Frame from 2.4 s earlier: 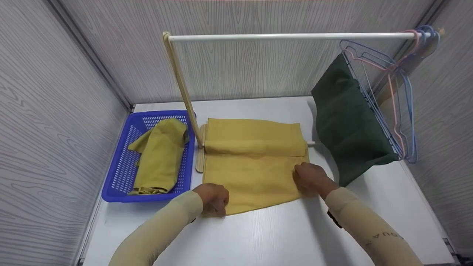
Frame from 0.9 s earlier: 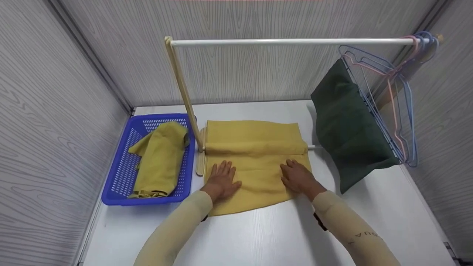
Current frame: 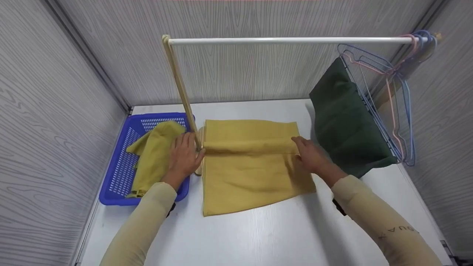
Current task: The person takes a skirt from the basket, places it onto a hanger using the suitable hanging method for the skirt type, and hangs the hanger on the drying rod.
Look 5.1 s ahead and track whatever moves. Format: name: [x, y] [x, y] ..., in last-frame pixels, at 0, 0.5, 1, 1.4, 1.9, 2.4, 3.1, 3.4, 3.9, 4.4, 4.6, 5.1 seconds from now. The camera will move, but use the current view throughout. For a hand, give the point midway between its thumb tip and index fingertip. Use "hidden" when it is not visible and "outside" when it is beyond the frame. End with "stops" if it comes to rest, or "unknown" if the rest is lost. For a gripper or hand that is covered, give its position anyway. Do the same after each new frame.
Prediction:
blue wire hanger: [389, 95] [389, 95] [389, 95] [389, 95] [391, 95] [386, 94] [388, 95] [387, 94] [390, 93] [378, 93] [358, 106] [318, 139]
left hand: [196, 138] [157, 151] [122, 163] [110, 166] [107, 173] [108, 171] [177, 187] [177, 192] [178, 187] stops
right hand: [291, 143] [306, 132] [332, 110] [371, 92] [400, 97] [397, 98] [396, 99] [395, 99] [395, 99] [368, 102] [348, 111] [299, 145]

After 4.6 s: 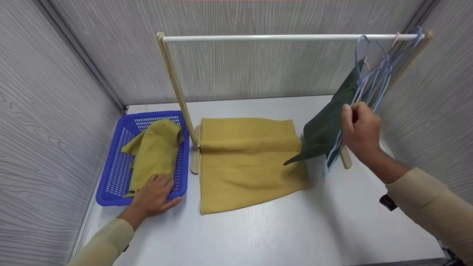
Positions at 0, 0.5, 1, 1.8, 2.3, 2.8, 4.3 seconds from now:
blue wire hanger: [353, 102] [314, 135] [267, 150] [269, 164] [287, 146] [306, 135] [315, 144]
left hand: [176, 187] [176, 187] [175, 187] [217, 170] [252, 174] [284, 182] [279, 176]
right hand: [343, 107] [295, 142] [271, 163] [278, 168] [292, 147] [310, 134] [313, 143]

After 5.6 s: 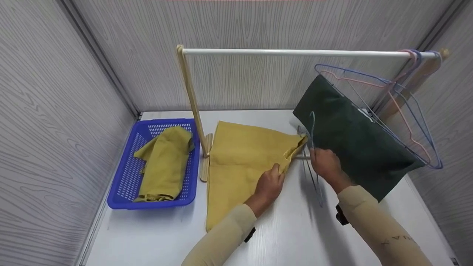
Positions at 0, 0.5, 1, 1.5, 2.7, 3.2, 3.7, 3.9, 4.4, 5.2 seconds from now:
mustard yellow skirt: [249, 165] [251, 169] [252, 171] [253, 171] [254, 175] [254, 175] [254, 175] [254, 175] [255, 175] [258, 174]
blue wire hanger: [311, 155] [303, 160] [300, 158] [295, 160] [288, 172] [287, 175] [290, 176] [286, 176] [275, 172] [261, 167]
left hand: [278, 168] [287, 175] [296, 184] [296, 192] [277, 156] [280, 157] [286, 161] [283, 162] [272, 157] [259, 151]
right hand: [310, 152] [301, 153] [296, 153] [292, 158] [285, 177] [294, 176] stops

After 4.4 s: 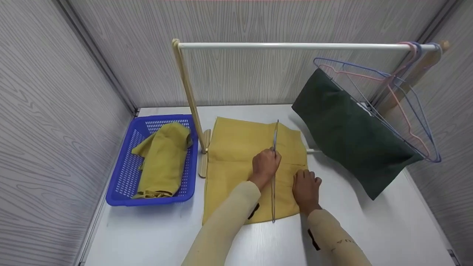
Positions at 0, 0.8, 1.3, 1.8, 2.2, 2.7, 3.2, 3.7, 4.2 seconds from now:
mustard yellow skirt: [253, 170] [257, 169] [256, 170] [258, 169] [258, 168] [259, 170] [268, 162] [274, 153] [282, 148]
blue wire hanger: [274, 167] [260, 162] [259, 165] [259, 164] [258, 157] [263, 150] [278, 135] [286, 122] [291, 112]
left hand: [271, 152] [257, 146] [258, 149] [258, 152] [255, 146] [246, 139] [196, 140] [193, 148] [193, 149]
right hand: [294, 172] [294, 173] [294, 172] [282, 175] [254, 179] [264, 164] [284, 152] [293, 139] [301, 132]

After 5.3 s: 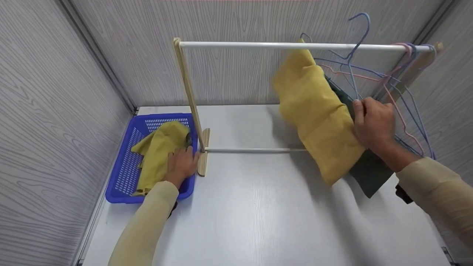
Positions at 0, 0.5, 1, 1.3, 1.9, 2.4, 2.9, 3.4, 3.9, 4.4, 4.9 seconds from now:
mustard yellow skirt: [319, 114] [340, 138] [342, 139] [331, 136] stops
blue wire hanger: [344, 81] [355, 101] [370, 102] [358, 103] stops
blue wire hanger: [384, 94] [384, 94] [384, 94] [384, 94] [388, 94] [391, 84] [388, 90] [379, 91] [377, 91] [368, 89] [365, 94]
left hand: [193, 148] [192, 148] [192, 148] [193, 148] [192, 148] [192, 148] [183, 148] [153, 171] [152, 168] [151, 165] [151, 160]
right hand: [355, 103] [380, 115] [387, 116] [393, 106] [393, 106] [401, 94] [396, 104] [392, 111] [390, 115] [382, 127] [385, 128]

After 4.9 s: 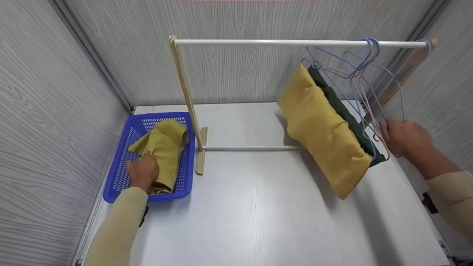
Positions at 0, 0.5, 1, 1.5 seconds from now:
left hand: [149, 159] [158, 140] [173, 119] unknown

